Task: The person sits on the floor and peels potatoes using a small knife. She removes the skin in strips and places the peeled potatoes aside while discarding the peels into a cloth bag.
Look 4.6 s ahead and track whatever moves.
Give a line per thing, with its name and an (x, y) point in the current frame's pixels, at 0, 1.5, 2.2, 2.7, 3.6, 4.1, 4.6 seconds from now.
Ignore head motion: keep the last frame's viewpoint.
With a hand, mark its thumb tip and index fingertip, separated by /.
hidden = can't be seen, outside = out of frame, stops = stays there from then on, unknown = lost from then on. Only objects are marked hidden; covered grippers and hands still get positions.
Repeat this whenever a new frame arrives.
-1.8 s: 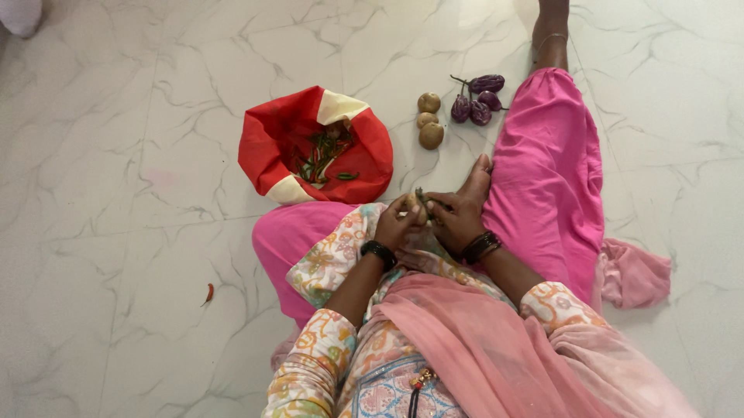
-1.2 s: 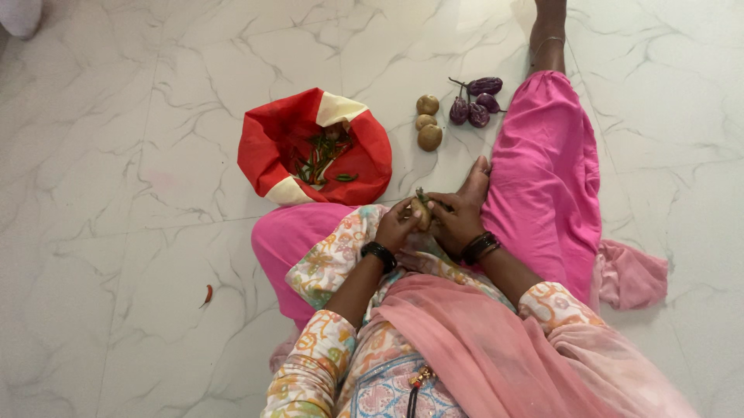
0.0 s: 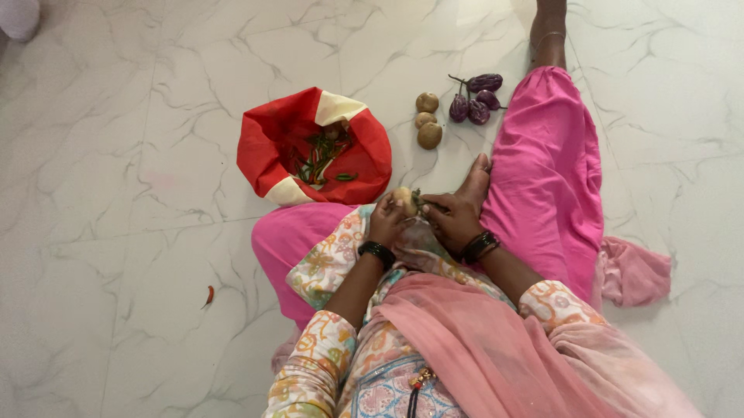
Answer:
left hand: (399, 201)/(400, 192) (419, 212)/(410, 193) (405, 206)/(401, 190) (411, 210)/(403, 190) (401, 202)/(396, 191) stops

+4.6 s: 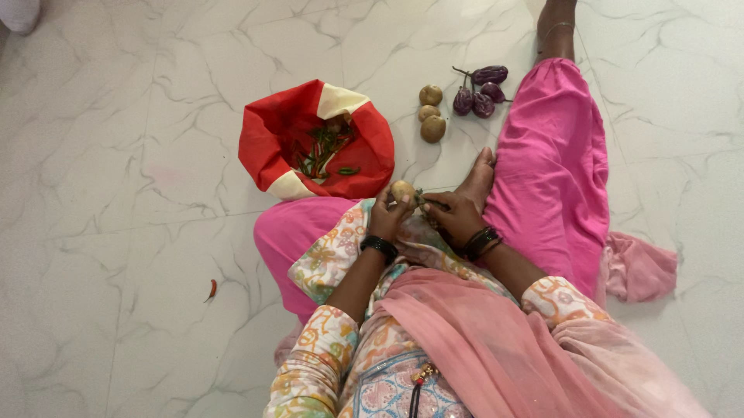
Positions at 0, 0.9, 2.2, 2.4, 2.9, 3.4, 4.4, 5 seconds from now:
partly peeled potato: (402, 193) (408, 193) (418, 202) (412, 197) (412, 197) (411, 195) stops
left hand: (405, 197)/(397, 183) (407, 196)/(399, 182) (418, 202)/(415, 188) (412, 198)/(405, 186) stops

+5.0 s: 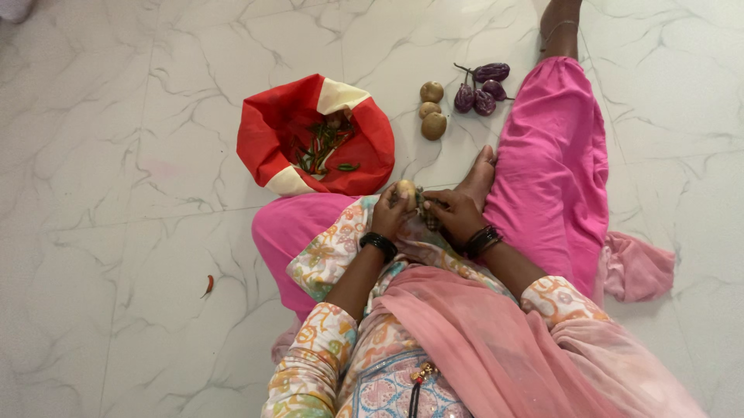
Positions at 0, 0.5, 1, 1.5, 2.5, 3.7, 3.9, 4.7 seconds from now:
partly peeled potato: (406, 192) (407, 191) (407, 191) (406, 193) (407, 194) (413, 196) (416, 198) (421, 200)
left hand: (404, 193)/(401, 182) (405, 195)/(400, 182) (406, 195)/(402, 183) (406, 196)/(400, 182) (411, 198)/(402, 183) (412, 198)/(410, 186) (416, 201)/(414, 187) (419, 204)/(417, 189)

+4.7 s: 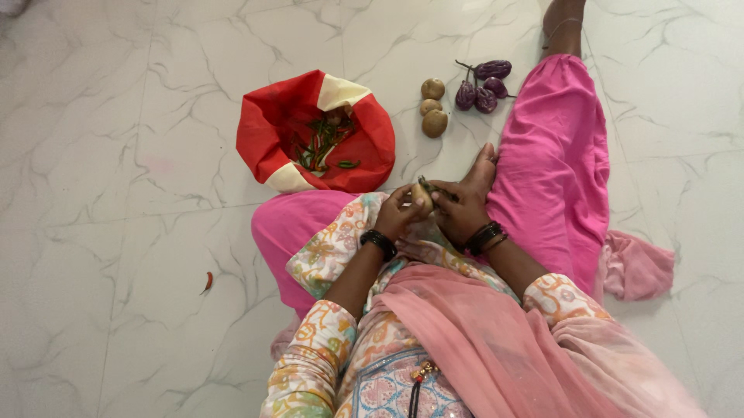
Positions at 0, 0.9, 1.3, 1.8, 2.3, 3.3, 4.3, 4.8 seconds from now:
partly peeled potato: (421, 197) (407, 189) (401, 188) (400, 187) (397, 185) (405, 187) stops
small peeling knife: (427, 189) (422, 195) (420, 199) (420, 200) (418, 203) (421, 196) stops
left hand: (419, 201)/(417, 186) (409, 195)/(404, 180) (402, 190)/(399, 177) (405, 191)/(398, 176) (399, 194)/(390, 174) (402, 188)/(400, 180) (405, 191)/(399, 178) (410, 192)/(400, 174)
right hand: (432, 196)/(424, 187) (428, 205)/(423, 192) (426, 208)/(422, 196) (426, 208)/(421, 196) (424, 211)/(418, 199) (426, 205)/(423, 193) stops

